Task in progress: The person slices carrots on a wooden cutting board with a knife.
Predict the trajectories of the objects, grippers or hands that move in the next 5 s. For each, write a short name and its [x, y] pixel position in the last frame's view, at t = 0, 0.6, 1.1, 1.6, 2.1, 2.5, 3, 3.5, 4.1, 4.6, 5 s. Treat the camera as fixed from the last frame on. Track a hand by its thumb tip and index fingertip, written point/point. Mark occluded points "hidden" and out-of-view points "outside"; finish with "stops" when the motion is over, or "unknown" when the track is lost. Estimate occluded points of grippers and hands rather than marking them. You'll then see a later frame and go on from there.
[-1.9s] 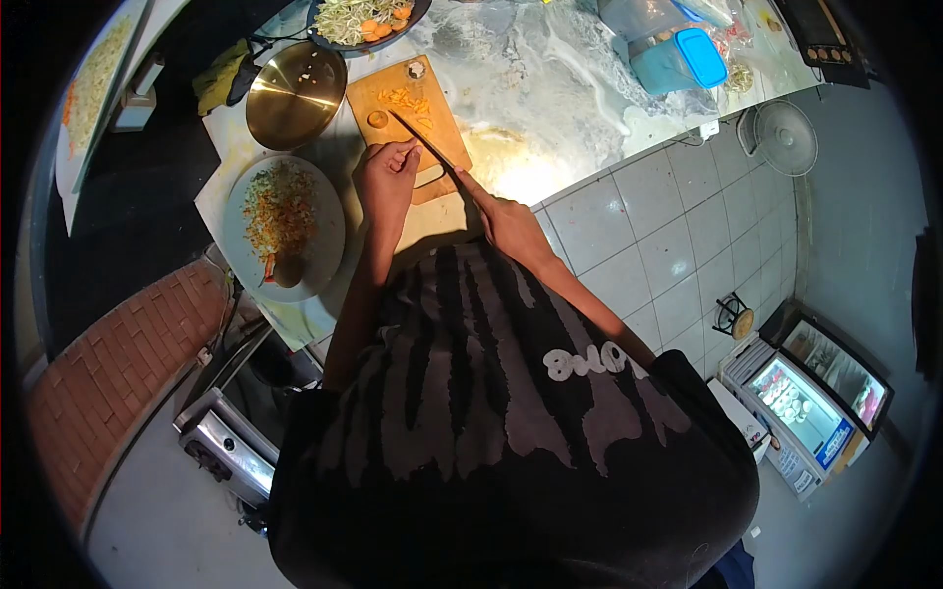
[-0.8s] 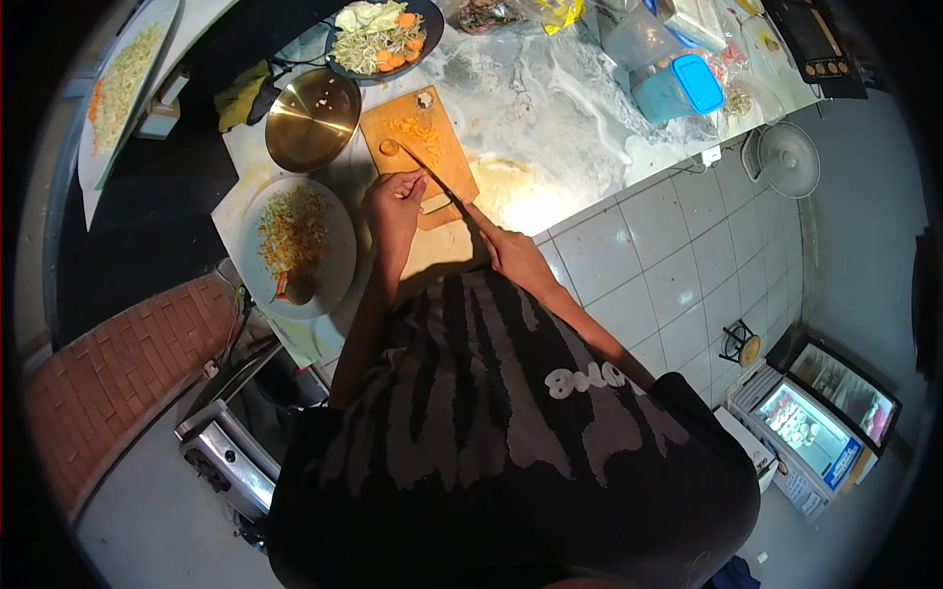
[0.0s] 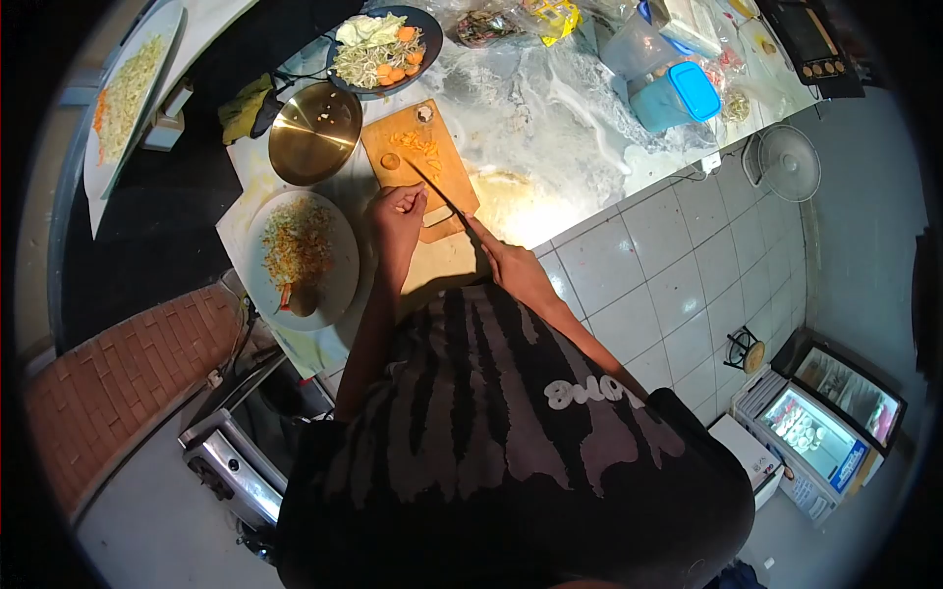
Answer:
kitchen knife: [445, 199] [442, 205] [446, 206] [448, 201] [443, 205] [450, 201] [448, 208] [445, 204] [460, 203] [451, 194] [485, 175]
right hand: [484, 249]/[473, 208] [490, 258]/[469, 216] [496, 259]/[472, 215] [494, 250]/[478, 208] [488, 252]/[470, 213] [494, 248]/[476, 210] [487, 248]/[470, 212] [491, 245]/[471, 208] [491, 234]/[476, 201] [486, 228]/[468, 194] [509, 213]/[499, 183]

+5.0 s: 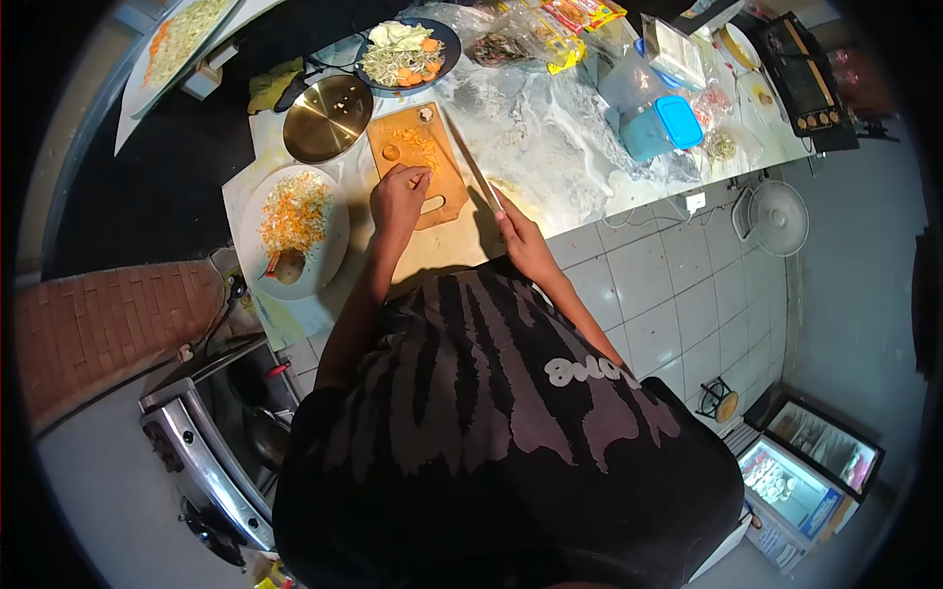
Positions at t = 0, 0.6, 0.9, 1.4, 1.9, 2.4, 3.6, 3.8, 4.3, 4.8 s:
kitchen knife: [477, 174] [501, 152] [482, 167] [478, 150] [472, 141] [483, 153] [521, 126] [547, 112] [477, 154] [463, 174]
left hand: [428, 173]/[424, 167] [427, 162]/[427, 153] [421, 158]/[417, 150] [394, 165]/[387, 161] [406, 174]/[398, 175] [431, 171]/[424, 160] [523, 186]/[501, 190] [530, 184]/[533, 170] [431, 171]/[418, 158] [431, 173]/[425, 164]
right hand: [494, 210]/[489, 183] [537, 188]/[528, 176] [538, 184]/[526, 177] [527, 152]/[517, 153] [518, 140]/[513, 139] [523, 175]/[512, 164] [532, 159]/[530, 150] [553, 144]/[551, 135] [514, 188]/[503, 169] [504, 198]/[485, 171]

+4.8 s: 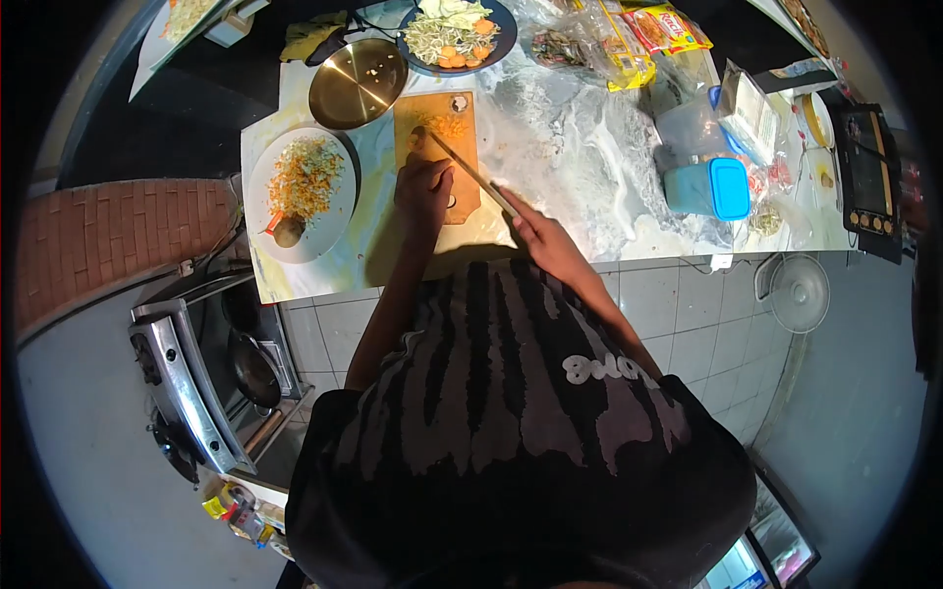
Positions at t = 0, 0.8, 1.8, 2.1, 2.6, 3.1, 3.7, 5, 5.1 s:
kitchen knife: [480, 181] [490, 155] [479, 179] [474, 181] [471, 178] [470, 179] [488, 142] [496, 131] [493, 132]
left hand: [450, 168]/[445, 158] [451, 167]/[448, 156] [451, 167]/[443, 160] [451, 165]/[445, 162] [451, 164]/[446, 165] [449, 169]/[443, 165] [537, 230]/[542, 210] [531, 237]/[538, 222] [533, 236]/[539, 223]
right hand: [516, 217]/[505, 183] [520, 211]/[513, 162] [513, 218]/[504, 181] [513, 225]/[495, 186] [514, 224]/[496, 187] [513, 223]/[493, 184] [500, 179]/[503, 137] [492, 179]/[505, 121] [491, 178]/[503, 121]

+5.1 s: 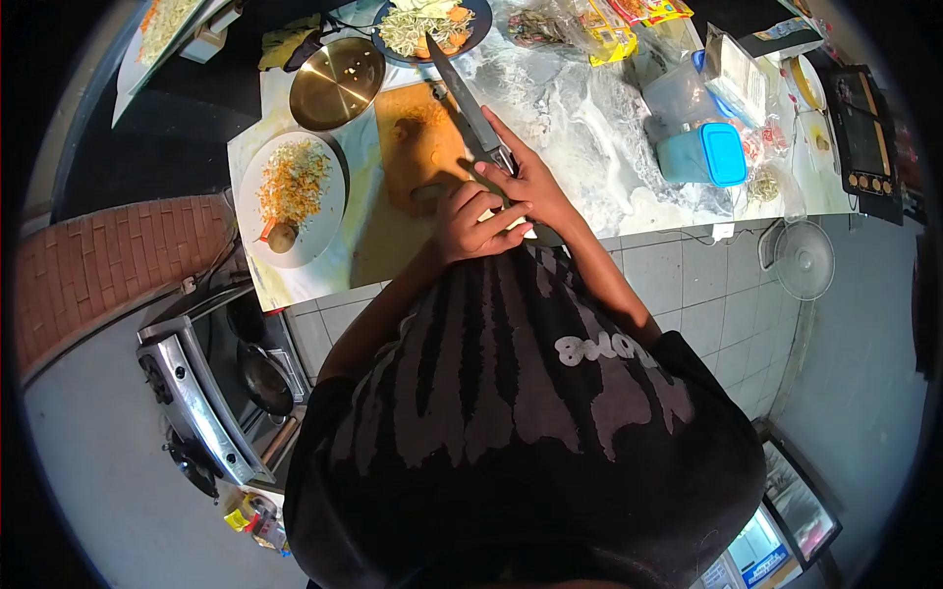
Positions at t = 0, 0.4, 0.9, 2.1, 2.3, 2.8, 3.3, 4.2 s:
kitchen knife: [474, 115] [478, 110] [469, 163] [455, 130] [461, 128] [456, 92] [468, 82] [477, 124]
left hand: [525, 216]/[530, 202] [528, 211]/[533, 199] [439, 162]/[428, 151] stops
right hand: [477, 162]/[483, 104] [482, 165]/[489, 108] [508, 200]/[491, 166] [524, 151]/[493, 130] [526, 150]/[494, 129] [513, 95]/[494, 86] [521, 79]/[504, 74] [521, 157]/[508, 131]

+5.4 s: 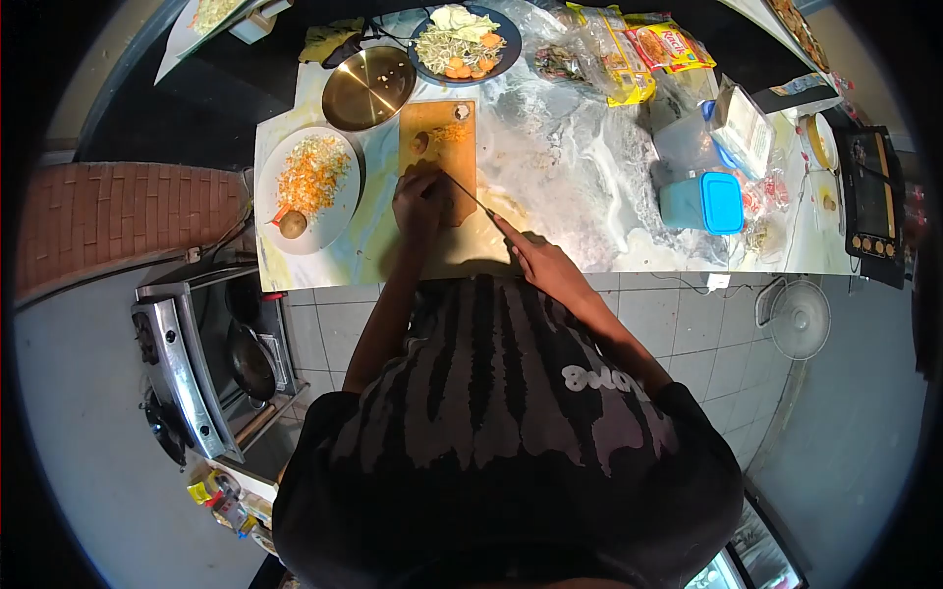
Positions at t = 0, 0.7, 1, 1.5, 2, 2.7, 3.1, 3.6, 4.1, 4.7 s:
kitchen knife: [474, 199] [468, 196] [465, 190] [466, 189] [471, 172] [464, 185] [465, 186] [464, 171] [465, 187] [466, 184]
right hand: [515, 247]/[499, 208] [509, 249]/[495, 215] [508, 241]/[496, 209] [502, 234]/[488, 198] [520, 219]/[496, 181] [508, 227]/[493, 201] [510, 227]/[494, 199] [509, 215]/[491, 181] [506, 225]/[491, 201] [506, 223]/[490, 195]

